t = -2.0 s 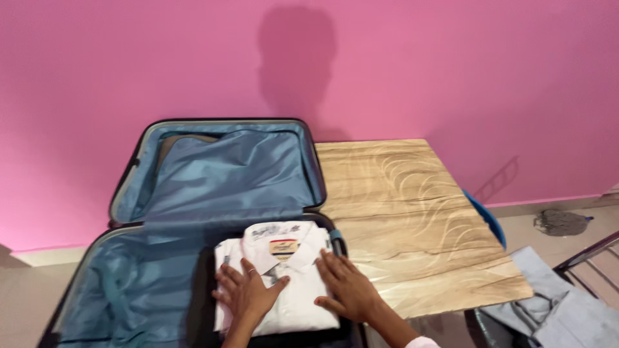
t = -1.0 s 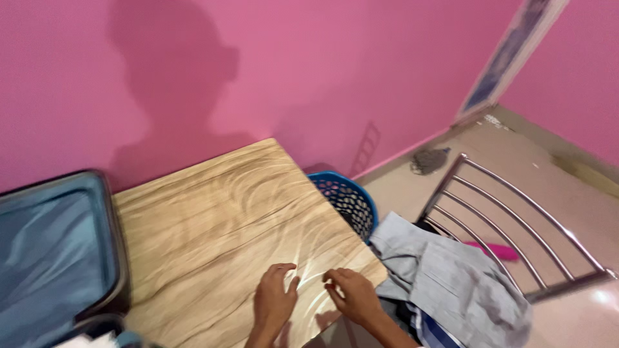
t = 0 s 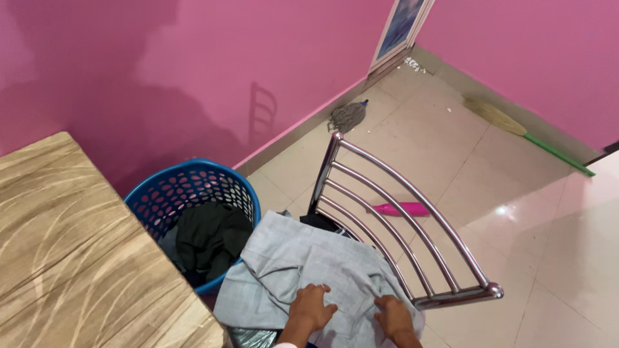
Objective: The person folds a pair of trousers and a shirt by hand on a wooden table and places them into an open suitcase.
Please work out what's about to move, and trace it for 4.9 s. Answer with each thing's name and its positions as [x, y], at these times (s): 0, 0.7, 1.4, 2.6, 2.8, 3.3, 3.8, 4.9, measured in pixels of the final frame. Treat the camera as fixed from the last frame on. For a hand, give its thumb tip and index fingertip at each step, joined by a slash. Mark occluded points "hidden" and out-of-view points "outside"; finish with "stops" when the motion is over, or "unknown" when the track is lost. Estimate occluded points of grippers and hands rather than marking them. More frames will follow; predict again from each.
light grey trousers: [319, 278] [284, 250] outside outside outside outside outside outside
left hand: [335, 308]/[327, 290] [266, 229]/[228, 214] unknown
right hand: [376, 314]/[377, 306] [252, 216]/[249, 212] unknown

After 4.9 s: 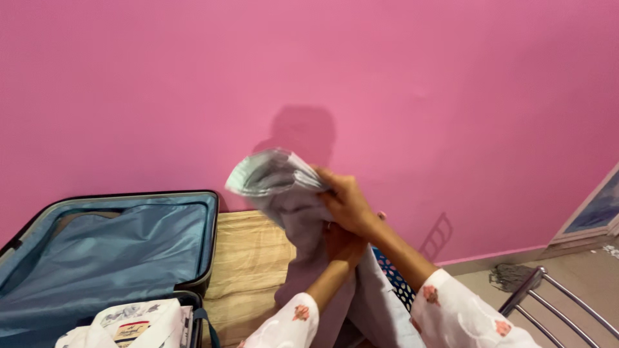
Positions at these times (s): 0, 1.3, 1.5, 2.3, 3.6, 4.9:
light grey trousers: [309, 242] [310, 206] [334, 159] [326, 228] [293, 209] [301, 199]
left hand: [359, 204]/[350, 216] [273, 143]/[286, 151] [224, 124]/[241, 127] [236, 194]/[234, 200] [231, 168]/[234, 171] [177, 173]/[186, 173]
right hand: [325, 191]/[313, 167] [406, 242]/[411, 237] [417, 136]/[420, 142] [361, 165]/[366, 163] [374, 206]/[374, 201] [413, 169]/[411, 170]

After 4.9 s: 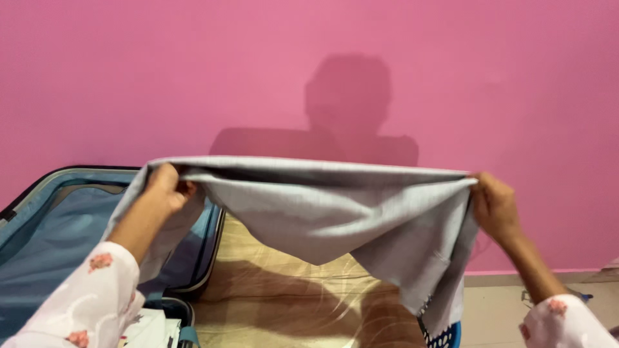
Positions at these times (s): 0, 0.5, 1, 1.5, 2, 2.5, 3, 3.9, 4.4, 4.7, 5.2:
light grey trousers: [319, 208] [328, 208] [301, 224] [297, 244] [303, 260] [346, 326] [360, 330] [300, 285] [297, 289] [310, 312] [323, 298]
left hand: [174, 161]/[185, 160] [136, 131]/[154, 131] [143, 139]/[158, 138] [159, 171]/[160, 160] [217, 198]/[114, 158] [294, 252]/[220, 259] [351, 253]/[305, 250] [280, 183]/[265, 183] [285, 178]/[284, 181] [259, 166]/[266, 177] [257, 154]/[248, 133]
right hand: [471, 183]/[468, 184] [514, 183]/[511, 177] [471, 207]/[458, 190] [459, 202]/[447, 187] [457, 239]/[456, 232] [419, 215]/[414, 207] [403, 245]/[394, 229] [404, 197]/[396, 190] [395, 214]/[393, 209] [418, 197]/[399, 185] [444, 169]/[468, 162]

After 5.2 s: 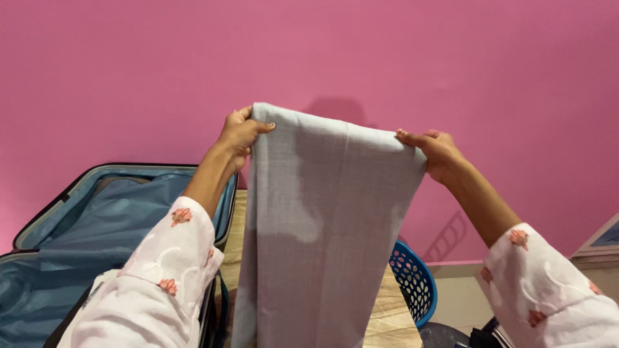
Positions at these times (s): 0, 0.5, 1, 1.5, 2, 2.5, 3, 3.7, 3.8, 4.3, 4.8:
light grey trousers: [319, 227] [321, 203] [319, 204] [327, 205] [316, 203] [324, 220] [321, 225] [317, 238] stops
left hand: [274, 124]/[266, 114] [269, 118]/[251, 88] [281, 143]/[276, 92] [272, 120]/[265, 102] [265, 108]/[251, 110] [276, 130]/[266, 131] [284, 162]/[278, 158] [324, 277]/[309, 255] [323, 278]/[308, 256] [307, 285]/[285, 269] [284, 230]/[275, 231]
right hand: [398, 134]/[419, 134] [402, 132]/[394, 117] [404, 139]/[398, 125] [411, 121]/[412, 113] [417, 123]/[419, 114] [417, 144]/[398, 146] [377, 171]/[367, 163] [330, 274]/[333, 252] [329, 273]/[332, 251] [328, 308]/[330, 271] [355, 256]/[340, 243]

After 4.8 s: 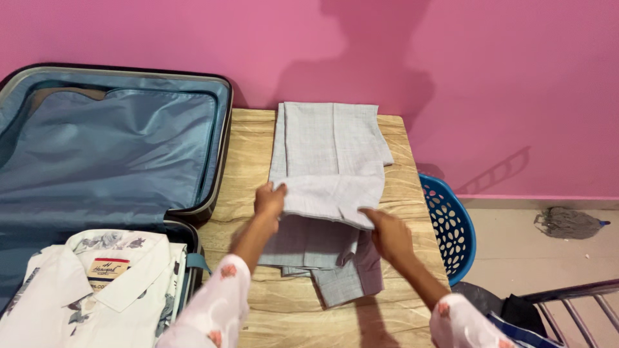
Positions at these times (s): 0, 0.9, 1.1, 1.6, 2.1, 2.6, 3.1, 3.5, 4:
light grey trousers: [327, 198] [321, 194] [322, 195] [336, 206] [338, 197] [336, 201] [335, 202] [340, 204] [346, 209]
left hand: [286, 184]/[274, 181] [268, 255]/[252, 239] [273, 245]/[264, 233] [323, 288]/[314, 279] [296, 263]/[300, 264] [310, 290]/[312, 279] [321, 275]/[299, 272] [327, 289]/[318, 277] [304, 213]/[306, 210]
right hand: [379, 229]/[361, 210] [349, 254]/[354, 246] [354, 252]/[365, 234] [406, 251]/[399, 242] [358, 281]/[339, 249] [333, 262]/[329, 230] [319, 295]/[316, 253] [343, 291]/[334, 262] [349, 310]/[342, 283]

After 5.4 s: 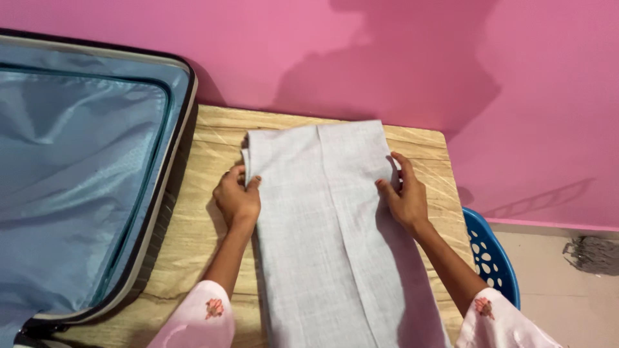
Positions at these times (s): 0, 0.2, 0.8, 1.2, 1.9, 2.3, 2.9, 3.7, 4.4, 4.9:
light grey trousers: [337, 237] [335, 239] [338, 282] [356, 170] [327, 317] [324, 324] [324, 323] [325, 334] [370, 343] [344, 318]
left hand: [259, 182]/[245, 172] [283, 207]/[244, 179] [274, 222]/[270, 202] [258, 214]/[263, 200] outside outside/[219, 343] [255, 320]/[228, 291] [245, 306]/[228, 298] [285, 278]/[274, 260] [270, 304]/[252, 282]
right hand: [380, 183]/[394, 156] [376, 204]/[394, 174] [400, 232]/[398, 226] [469, 243]/[447, 220] outside outside outside/[407, 319] [389, 331]/[415, 311] [465, 347]/[481, 333] [397, 335]/[448, 309]

